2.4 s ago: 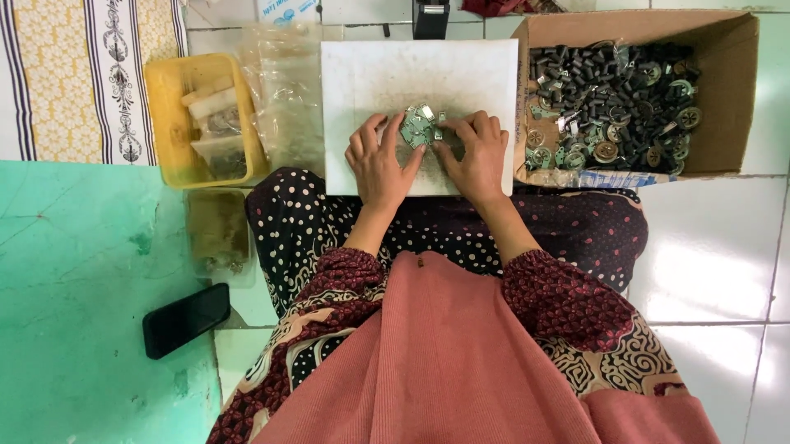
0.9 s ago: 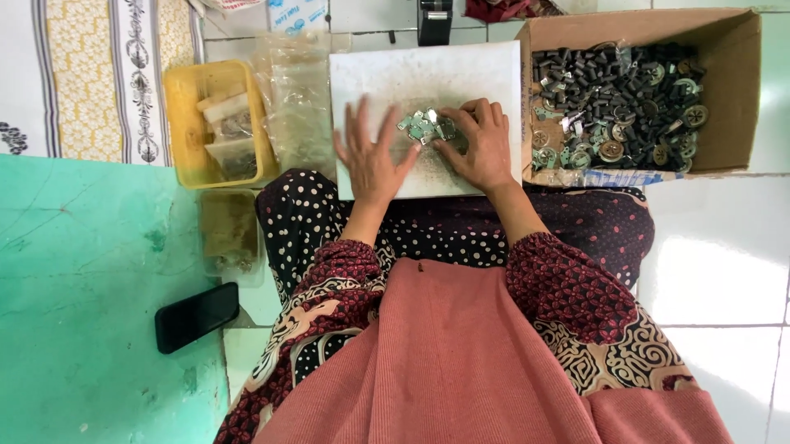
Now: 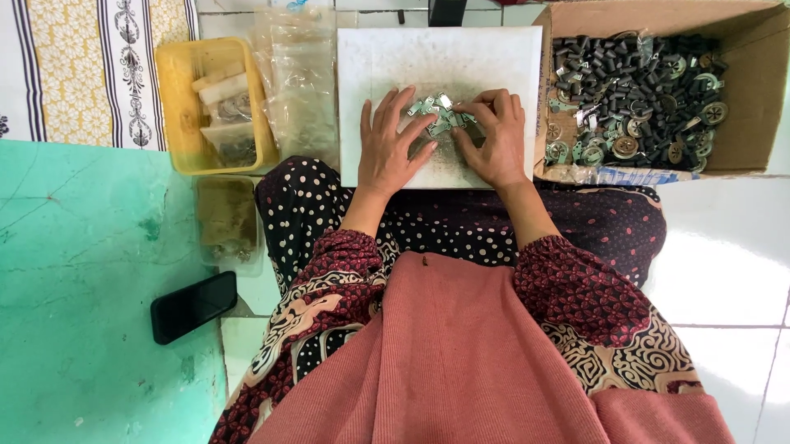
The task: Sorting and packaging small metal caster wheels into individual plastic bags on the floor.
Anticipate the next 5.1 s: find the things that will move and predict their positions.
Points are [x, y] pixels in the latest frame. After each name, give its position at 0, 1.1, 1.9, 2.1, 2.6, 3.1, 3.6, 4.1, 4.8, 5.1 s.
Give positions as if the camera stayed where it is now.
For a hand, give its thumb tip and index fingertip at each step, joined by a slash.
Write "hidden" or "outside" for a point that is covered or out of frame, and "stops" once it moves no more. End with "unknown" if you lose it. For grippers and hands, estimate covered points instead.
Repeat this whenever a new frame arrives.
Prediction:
small silver metal piece: hidden hidden hidden [591, 117] [621, 100] [540, 128] hidden hidden hidden hidden
left hand: [436, 140]/[435, 117] [581, 118]/[584, 112] [564, 130]/[565, 114] [585, 120]/[579, 116] [616, 104]/[611, 101] [543, 125]/[541, 121] [415, 129]/[409, 115] [299, 110]/[299, 88] [288, 124]/[283, 104] [280, 126]/[270, 99]
right hand: [453, 128]/[456, 110] [591, 132]/[596, 115] [594, 129]/[596, 123] [600, 121]/[608, 112] [628, 110]/[625, 108] [538, 132]/[536, 135] [445, 142]/[450, 125] [342, 153]/[329, 135] [307, 116]/[296, 89] [310, 122]/[307, 114]

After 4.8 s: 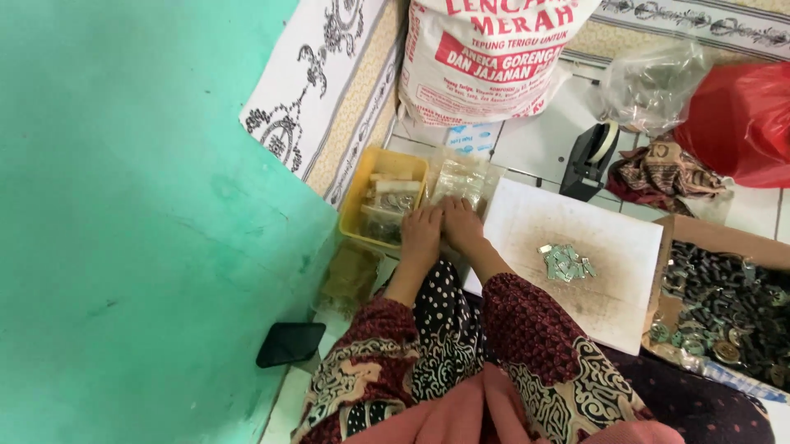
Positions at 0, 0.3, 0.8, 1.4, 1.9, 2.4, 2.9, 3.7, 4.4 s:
clear plastic bag: hidden hidden [454, 225] [493, 316] [495, 315] [490, 301] [506, 284] [542, 273] [545, 265]
left hand: [437, 225]/[442, 211] [437, 225]/[441, 205] [447, 257]/[435, 252] [443, 296]/[435, 288] [458, 282]/[443, 262] [535, 331]/[524, 305] [519, 308]/[518, 298] [534, 275]/[532, 270] [536, 267]/[532, 260]
right hand: [446, 224]/[445, 202] [447, 229]/[446, 222] [449, 260]/[454, 255] [535, 356]/[536, 343] [537, 336]/[538, 344] [521, 316]/[521, 318] [539, 310]/[541, 304] [584, 274]/[587, 260] [566, 272]/[562, 267]

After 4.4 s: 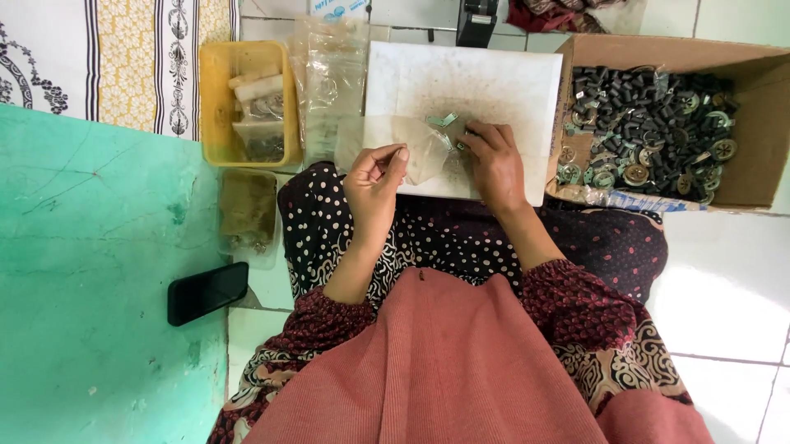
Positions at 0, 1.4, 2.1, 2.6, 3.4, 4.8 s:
bunch of small silver metal plates: [454, 130] [467, 137] [472, 154] [473, 156] [473, 159] [477, 165]
clear plastic bag: [417, 148] [443, 156] [439, 141] [408, 147] [459, 149] [469, 150]
left hand: [407, 153]/[404, 146] [444, 137]/[445, 134] [421, 138]/[422, 134] [396, 140]/[397, 133] [440, 141]/[439, 132] [450, 145]/[448, 137]
right hand: [464, 143]/[458, 139] [469, 147]/[469, 108] [493, 127]/[495, 101] [430, 151]/[422, 124] [484, 161]/[477, 157] [474, 157]/[476, 157]

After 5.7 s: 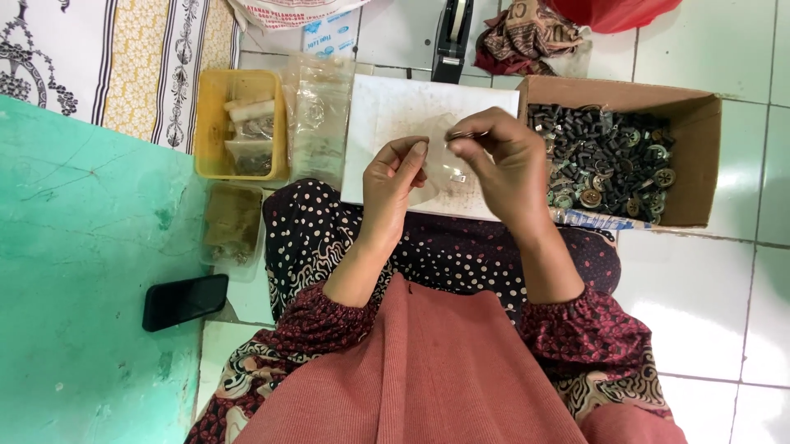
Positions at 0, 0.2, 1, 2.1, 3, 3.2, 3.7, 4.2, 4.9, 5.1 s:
bunch of small silver metal plates: [456, 174] [451, 172] [438, 166] [459, 177] [459, 177] [457, 173] [456, 177] hidden hidden hidden
clear plastic bag: [438, 160] [433, 162] [403, 144] [416, 149] [422, 150] [418, 149] [418, 149] [428, 162] [433, 176] [447, 155]
left hand: [423, 147]/[425, 143] [421, 146]/[422, 140] [381, 137]/[382, 132] [397, 141]/[398, 134] [403, 143]/[404, 137] [396, 143]/[397, 137] [397, 146]/[398, 139] [414, 150]/[416, 145] [433, 153]/[438, 146] [450, 232]/[444, 135]
right hand: [447, 143]/[453, 133] [440, 142]/[435, 135] [445, 188]/[439, 153] [471, 172]/[475, 152] [463, 150]/[465, 139] [461, 180]/[463, 167] [457, 183]/[459, 176] [436, 142]/[442, 142] [448, 190]/[458, 183] [452, 173]/[464, 166]

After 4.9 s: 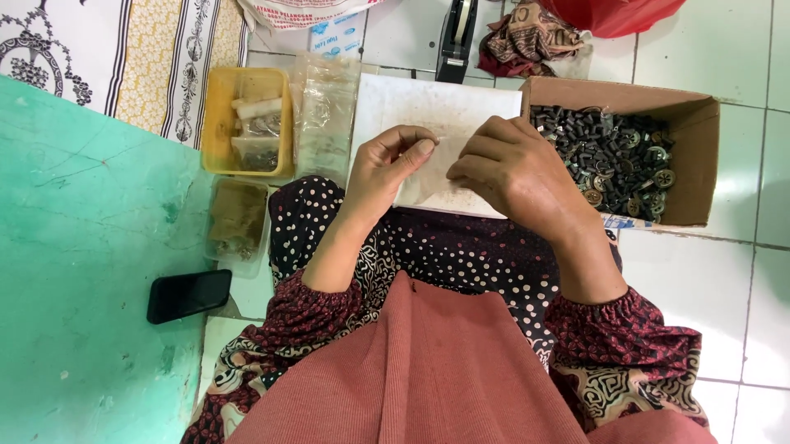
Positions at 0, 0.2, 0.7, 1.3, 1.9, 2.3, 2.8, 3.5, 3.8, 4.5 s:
bunch of small silver metal plates: hidden hidden [413, 181] [420, 184] [436, 190] [448, 195] [447, 191] [448, 195] [434, 197] [436, 196]
clear plastic bag: [434, 166] [448, 146] [456, 148] [460, 152] [448, 127] [448, 163] [445, 151] [444, 178] [434, 176] [438, 178]
left hand: [435, 144]/[440, 138] [451, 219]/[445, 129] [390, 172]/[379, 145] [419, 186]/[419, 174] [451, 209]/[444, 189] [449, 195]/[459, 161] [448, 194]/[455, 157] [448, 195]/[450, 163] [404, 164]/[412, 148] [427, 168]/[432, 150]
right hand: [450, 181]/[460, 173] [453, 163]/[465, 156] [509, 121]/[512, 120] [517, 121]/[519, 115] [434, 206]/[423, 168] [442, 142]/[434, 107] [454, 109]/[478, 94] [452, 147]/[448, 141] [454, 177]/[439, 170] [442, 179]/[442, 157]

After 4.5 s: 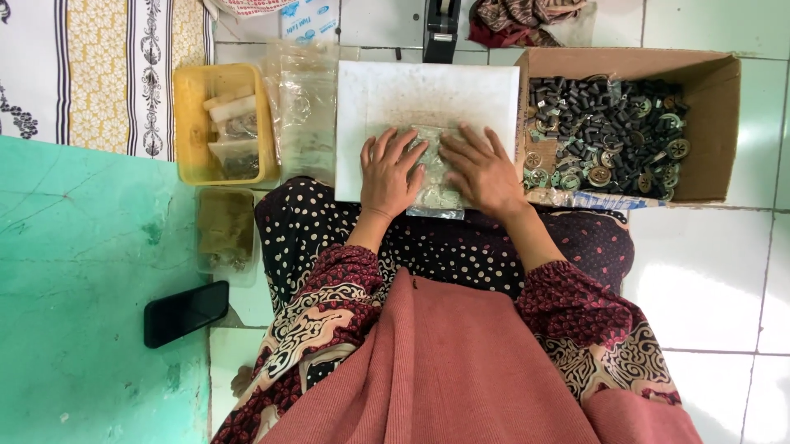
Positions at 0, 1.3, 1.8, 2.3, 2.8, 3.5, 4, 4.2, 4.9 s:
bunch of small silver metal plates: [434, 194] [441, 186] [439, 175] stops
strip of clear tape: hidden hidden hidden hidden hidden [447, 30] [446, 46] [446, 46] [452, 77]
left hand: [422, 163]/[427, 143] [422, 154]/[419, 154] [425, 145]/[427, 134] [423, 173]/[439, 159] [434, 184]/[438, 158] [430, 189]/[432, 159] [430, 189]/[433, 160] [431, 189]/[434, 159] [434, 183]/[436, 157]
right hand: [439, 174]/[438, 149] [460, 153]/[459, 148] [456, 144]/[461, 135] [468, 155]/[450, 151] [491, 98]/[494, 80] [445, 34]/[451, 43] [444, 55]/[470, 54] [447, 60]/[467, 56] [454, 75]/[460, 81]

